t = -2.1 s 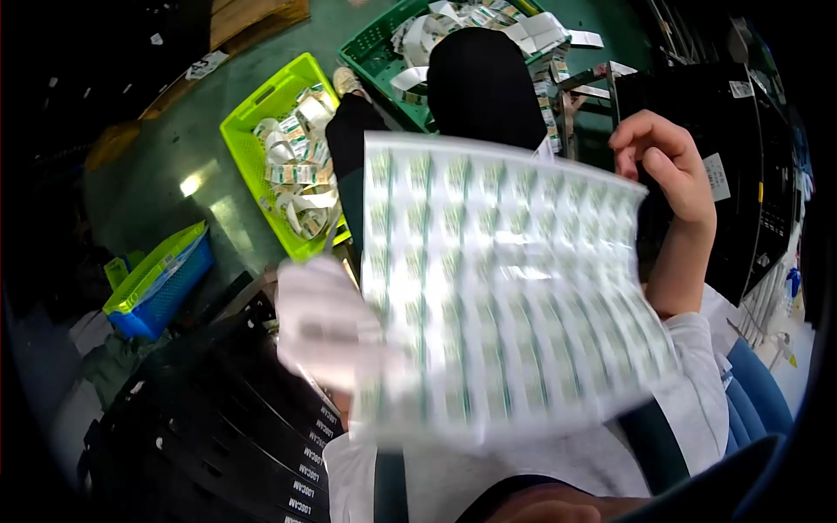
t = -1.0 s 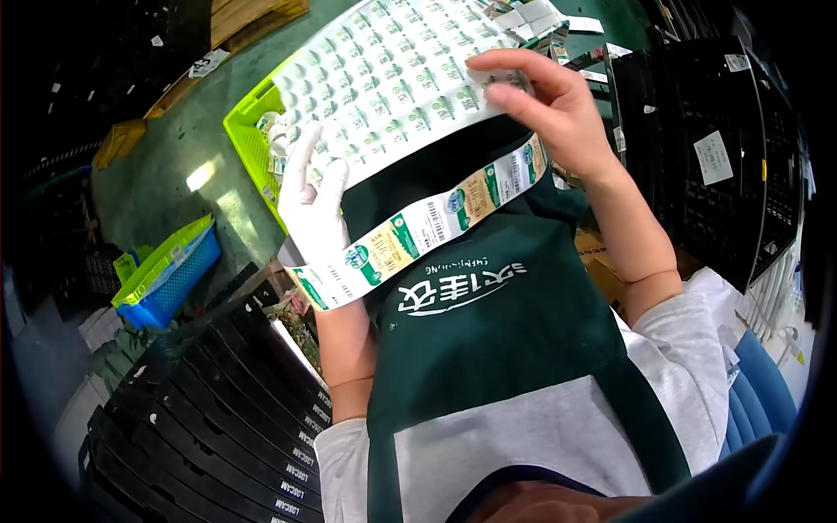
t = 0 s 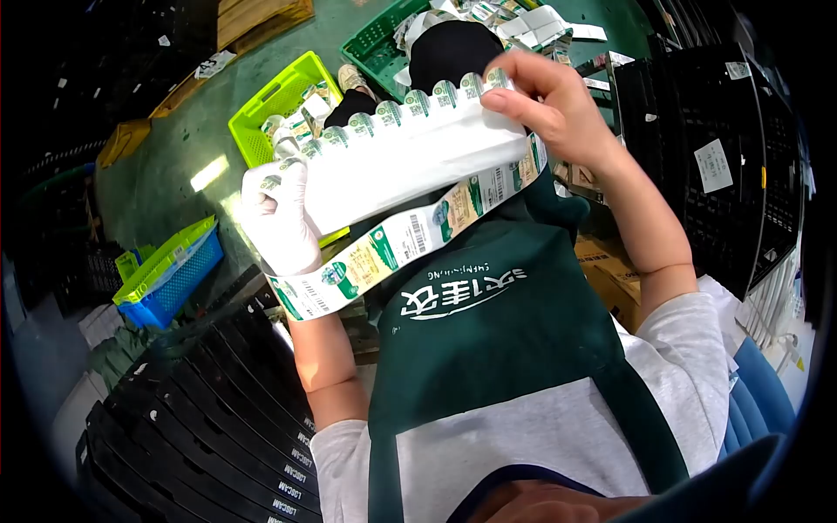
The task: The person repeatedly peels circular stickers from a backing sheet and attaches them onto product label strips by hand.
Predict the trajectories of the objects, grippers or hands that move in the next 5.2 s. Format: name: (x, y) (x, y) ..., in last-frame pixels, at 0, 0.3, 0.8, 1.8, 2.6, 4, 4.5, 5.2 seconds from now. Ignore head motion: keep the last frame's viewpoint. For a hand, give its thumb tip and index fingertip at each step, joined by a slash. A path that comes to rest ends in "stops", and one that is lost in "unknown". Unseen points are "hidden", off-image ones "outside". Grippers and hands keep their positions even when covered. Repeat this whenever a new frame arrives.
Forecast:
sheet of round green stickers: (405, 150) (423, 165) (408, 166) (440, 385) stops
long strip of product labels: (412, 233) (405, 235) (404, 227) (328, 237) (334, 151) (292, 155) (303, 153) (316, 107)
bunch of round green stickers: hidden hidden (449, 75) (364, 149) hidden (291, 110) hidden hidden
left hand: (298, 168)/(290, 167) (329, 159)/(317, 153) (308, 167)/(299, 166) (261, 105)/(258, 89) (352, 174)/(343, 137) (209, 204)/(227, 154) (294, 156)/(291, 133) (347, 116)/(346, 86)
right hand: (484, 97)/(497, 95) (433, 132)/(466, 101) (504, 118)/(472, 72) (415, 199)/(380, 159) (368, 137)/(353, 87) (315, 134)/(307, 110) (300, 141)/(291, 123) (252, 97)/(276, 66)

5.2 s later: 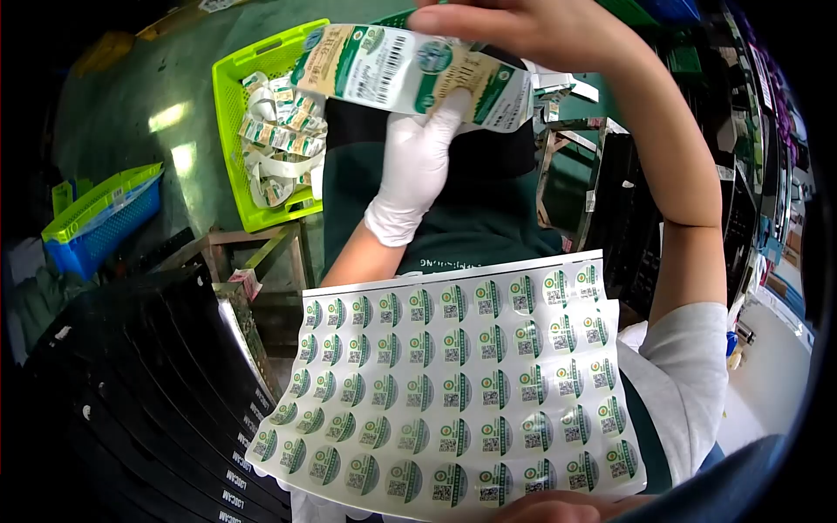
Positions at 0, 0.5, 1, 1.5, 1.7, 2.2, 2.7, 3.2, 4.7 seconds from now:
long strip of product labels: (418, 73) (460, 96) (451, 89) (596, 85) (488, 135) (422, 141) (414, 136) (409, 146) (451, 126)
left hand: (458, 98)/(455, 69) (433, 89)/(455, 77) (390, 80)/(408, 60) (439, 30)/(460, 17) (375, 56)/(390, 39) (351, 110)/(364, 91) (331, 111)/(340, 90) (321, 113)/(339, 86) (444, 129)/(446, 106)
right hand: (427, 24)/(452, 14) (521, 75)/(507, 53) (545, 129)/(535, 101) (738, 193)/(735, 179) (591, 242)/(589, 230) (476, 157)/(474, 131) (450, 119)/(449, 99) (438, 136)/(446, 134) (455, 77)/(442, 30)

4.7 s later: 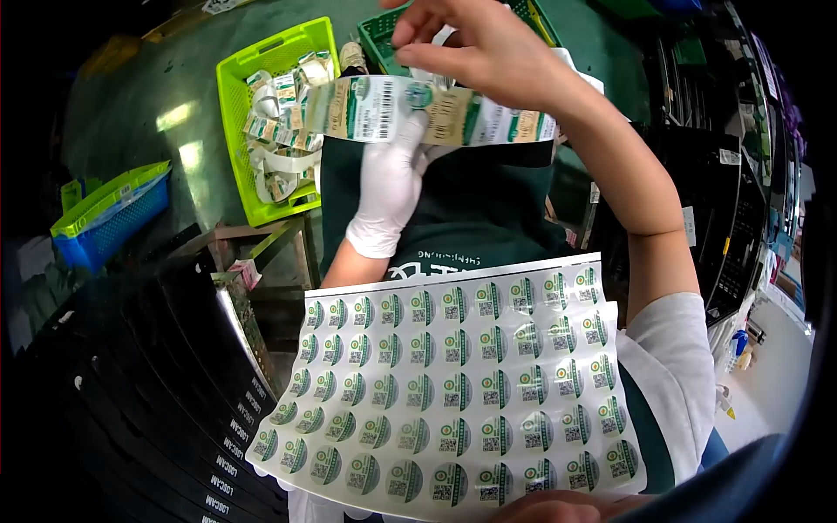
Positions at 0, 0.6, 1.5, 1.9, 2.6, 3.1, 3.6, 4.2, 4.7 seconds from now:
long strip of product labels: (425, 111) (433, 102) (305, 191) (349, 167) (312, 138) (293, 140) (370, 84) (375, 110) (380, 90)
left hand: (416, 114)/(420, 92) (380, 108)/(397, 86) (193, 195)/(210, 162) (148, 241)/(162, 204) (132, 286)/(150, 247) (100, 263)/(127, 219) (418, 126)/(394, 121) (416, 139)/(403, 147) (317, 89)/(337, 76)
right hand: (412, 54)/(396, 9) (459, 75)/(422, 53) (372, 202)/(373, 149) (479, 131)/(491, 102) (426, 98)/(452, 72) (420, 89)/(445, 78) (450, 79)/(460, 63) (476, 70)/(478, 71) (408, 122)/(402, 105)

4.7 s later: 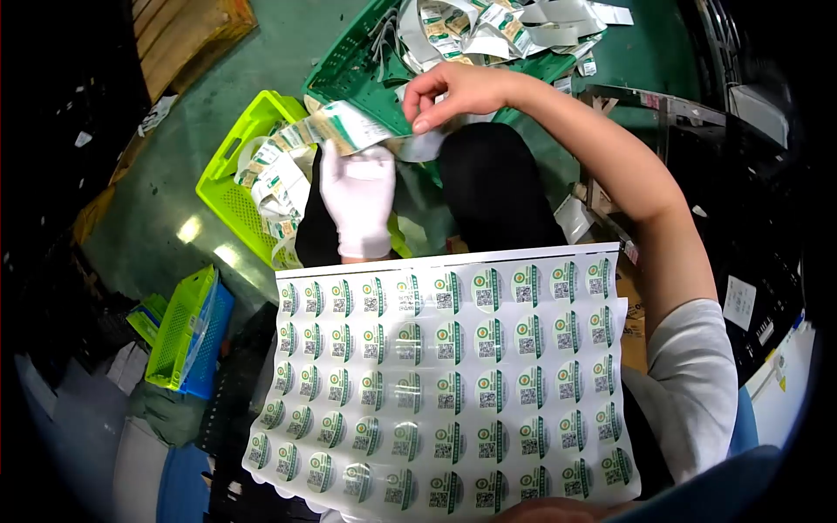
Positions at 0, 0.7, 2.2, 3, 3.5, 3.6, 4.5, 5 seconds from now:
sheet of round green stickers: (447, 386) (447, 386) (447, 386) (355, 202) (390, 195) (391, 192) (403, 194) (472, 292)
long strip of product labels: (356, 128) hidden (443, 138) stops
bunch of round green stickers: hidden hidden hidden hidden hidden hidden (317, 108) outside
left hand: (328, 140)/(339, 120) (42, 222)/(40, 153) (314, 258)/(322, 239) (329, 211)/(328, 204) (318, 185)/(323, 175) (316, 186)/(317, 170) (327, 217)/(330, 200) (432, 365)/(425, 359)

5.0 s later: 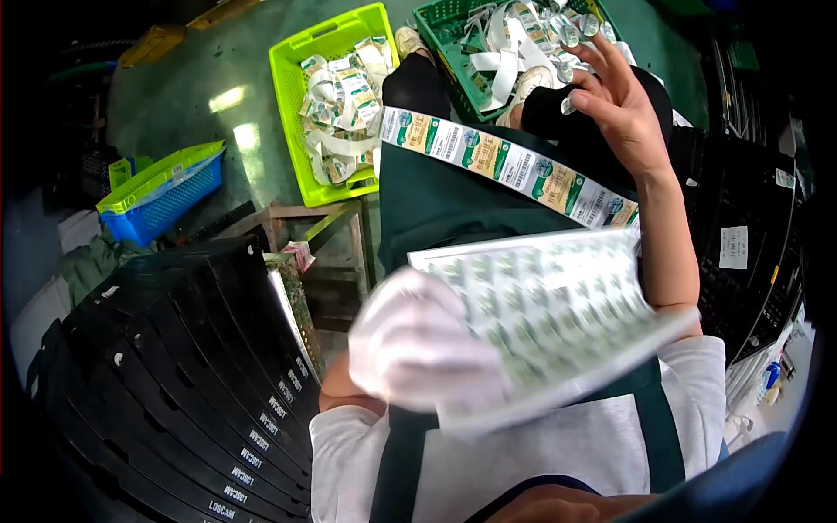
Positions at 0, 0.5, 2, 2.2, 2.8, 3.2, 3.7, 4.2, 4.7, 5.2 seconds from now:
sheet of round green stickers: (543, 320) (570, 339) stops
long strip of product labels: (507, 162) (507, 162) (435, 136) (435, 134) (433, 127) (459, 140) (463, 148) (460, 135) (489, 137) (477, 138)
bunch of round green stickers: (575, 34) (494, 88) hidden hidden hidden hidden hidden hidden hidden hidden
left hand: (479, 369)/(488, 363) (342, 191)/(361, 179) (383, 109)/(391, 101) (380, 106)/(390, 98) (368, 102)/(389, 88) (410, 113)/(416, 107) (416, 113)/(419, 107) (402, 107)/(410, 96) (441, 116)/(453, 108) (416, 117)/(428, 107)
right hand: (576, 99)/(581, 36) (501, 112)/(500, 80) (409, 104)/(416, 101) (402, 99)/(412, 94) (382, 92)/(410, 88) (436, 97)/(443, 94) (431, 121)/(442, 107) (420, 102)/(436, 100) (487, 104)/(477, 90) (468, 106)/(480, 93)

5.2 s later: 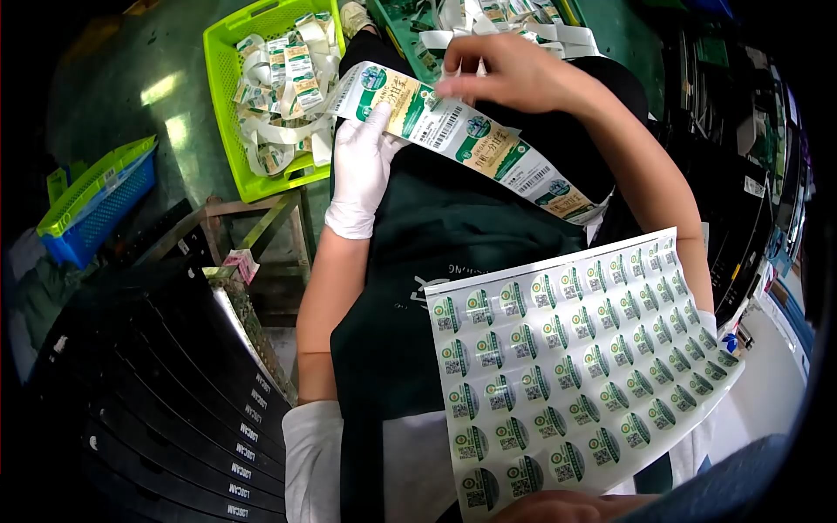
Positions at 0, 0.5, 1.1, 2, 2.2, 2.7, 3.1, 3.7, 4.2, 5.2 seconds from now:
sheet of round green stickers: (569, 374) (569, 374) (569, 374) (569, 374) (569, 374) (569, 374) (569, 374) (569, 374) (569, 374) (530, 108)
long strip of product labels: (447, 126) (470, 103) (456, 89) (517, 3) (408, 83) (385, 99) (398, 96) (395, 99) (409, 101) (423, 266)
left hand: (377, 104)/(390, 89) (424, 99)/(449, 98) (400, 87)/(428, 79) (236, 68)/(262, 29) (234, 66)/(249, 36) (263, 111)/(288, 71) (329, 92)/(340, 71) (335, 93)/(347, 70) (296, 108)/(331, 62) (383, 142)/(415, 122)
right hand: (446, 92)/(460, 75) (498, 72)/(470, 48) (470, 59)/(427, 40) (687, 120)/(696, 102) (580, 209)/(581, 195) (383, 80)/(384, 72) (381, 43)/(344, 13) (364, 60)/(323, 23) (357, 50)/(349, 23) (653, 153)/(652, 134)

